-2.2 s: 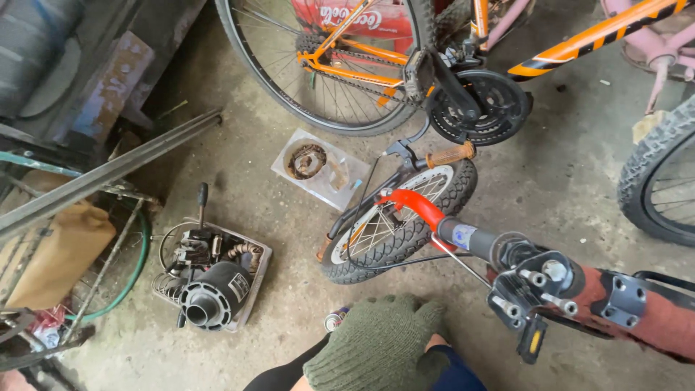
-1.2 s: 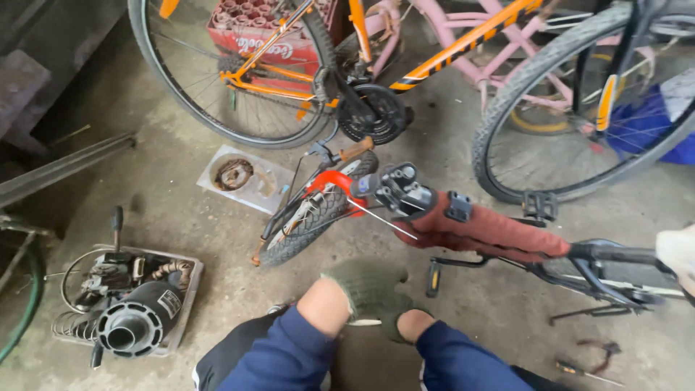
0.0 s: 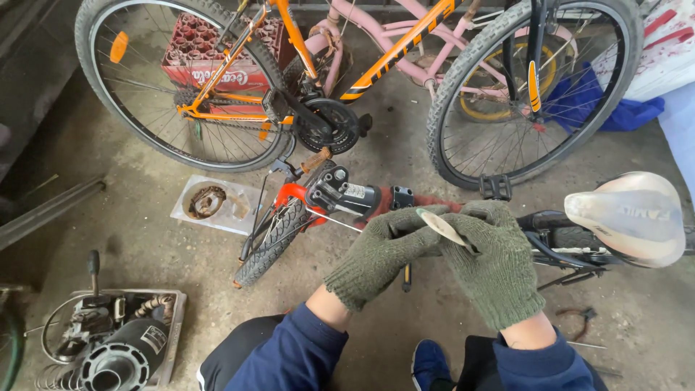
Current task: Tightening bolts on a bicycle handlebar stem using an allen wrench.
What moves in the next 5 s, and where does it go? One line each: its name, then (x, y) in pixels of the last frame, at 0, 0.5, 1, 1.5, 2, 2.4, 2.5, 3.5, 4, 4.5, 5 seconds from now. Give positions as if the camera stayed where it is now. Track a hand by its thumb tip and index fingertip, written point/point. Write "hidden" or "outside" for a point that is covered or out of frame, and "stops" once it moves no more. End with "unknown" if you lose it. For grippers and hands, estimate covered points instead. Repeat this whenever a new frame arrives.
white and green toothbrush: (445, 229) (539, 238) (471, 272) (444, 264) (448, 234) (448, 232) (445, 233) stops
left hand: (436, 239)/(450, 210) (427, 212)/(437, 195) (429, 210)/(447, 203) (421, 206)/(436, 190) (427, 209)/(432, 186) (415, 206)/(427, 184) (421, 209)/(434, 190) (416, 202)/(422, 183) (425, 212)/(434, 195) (420, 206)/(430, 191) (427, 211)/(438, 195)
right hand: (444, 243)/(444, 219) (477, 229)/(489, 197) (454, 240)/(447, 227) (439, 264)/(431, 235) (446, 249)/(444, 227) (444, 249)/(446, 212) (444, 250)/(444, 212) (437, 258)/(438, 209) (439, 260)/(443, 212) stops

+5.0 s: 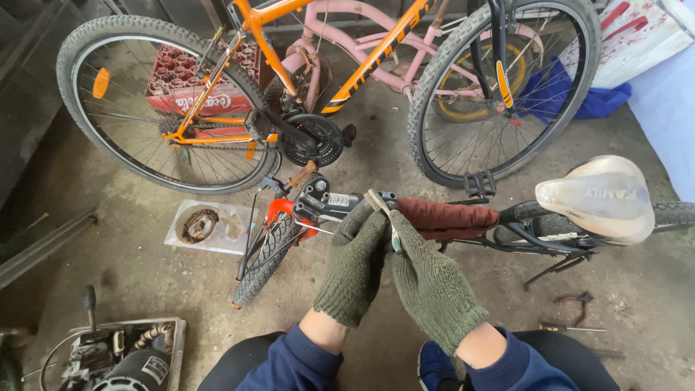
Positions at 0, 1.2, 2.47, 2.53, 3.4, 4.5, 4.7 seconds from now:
left hand: (380, 219)/(389, 202) (359, 214)/(359, 191) (355, 212)/(351, 188) (358, 215)/(354, 191) (371, 221)/(376, 200) (355, 218)/(354, 192) (354, 217)/(353, 190)

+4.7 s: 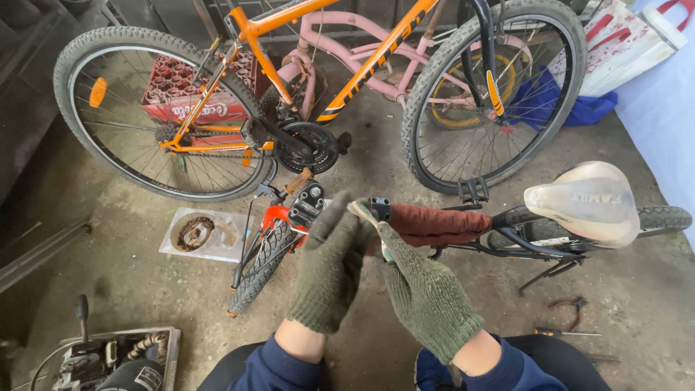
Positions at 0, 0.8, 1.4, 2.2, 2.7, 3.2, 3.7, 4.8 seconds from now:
left hand: (350, 221)/(348, 195) (351, 223)/(352, 198) (359, 226)/(362, 201) (354, 224)/(351, 198) (360, 222)/(361, 201) (343, 221)/(339, 194) (341, 222)/(337, 196) (362, 224)/(367, 202)

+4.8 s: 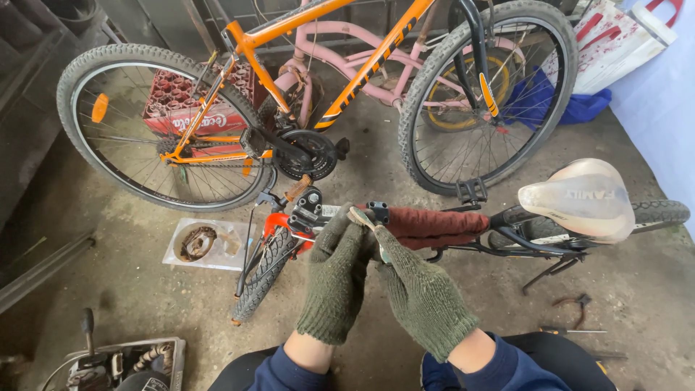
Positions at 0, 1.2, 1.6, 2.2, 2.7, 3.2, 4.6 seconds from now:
left hand: (355, 228)/(360, 206) (324, 225)/(322, 199) (348, 232)/(353, 212) (354, 235)/(362, 214) (357, 236)/(363, 217) (356, 236)/(362, 217) (356, 229)/(363, 213)

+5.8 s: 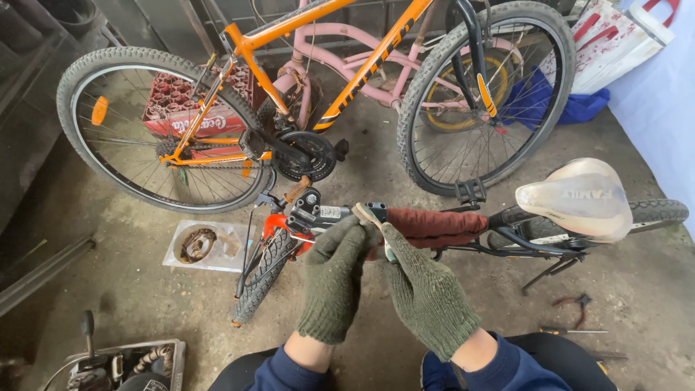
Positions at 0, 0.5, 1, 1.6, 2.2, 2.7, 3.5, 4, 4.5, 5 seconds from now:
left hand: (358, 235)/(364, 217) (355, 231)/(361, 212) (348, 229)/(353, 211) (365, 234)/(377, 221) (365, 235)/(380, 224) (350, 227)/(365, 222) (345, 227)/(358, 221) (343, 227)/(355, 217) (360, 232)/(376, 233) (358, 237)/(373, 230)

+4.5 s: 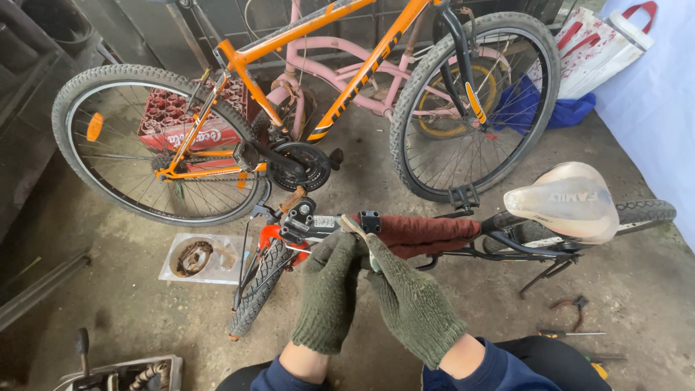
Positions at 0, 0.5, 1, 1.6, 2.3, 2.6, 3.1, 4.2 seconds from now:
left hand: (349, 242)/(366, 242) (348, 247)/(363, 239) (349, 244)/(364, 242) (338, 241)/(350, 237) (338, 238)/(351, 234) (349, 242)/(362, 241) (337, 239)/(352, 239) (339, 242)/(355, 235)

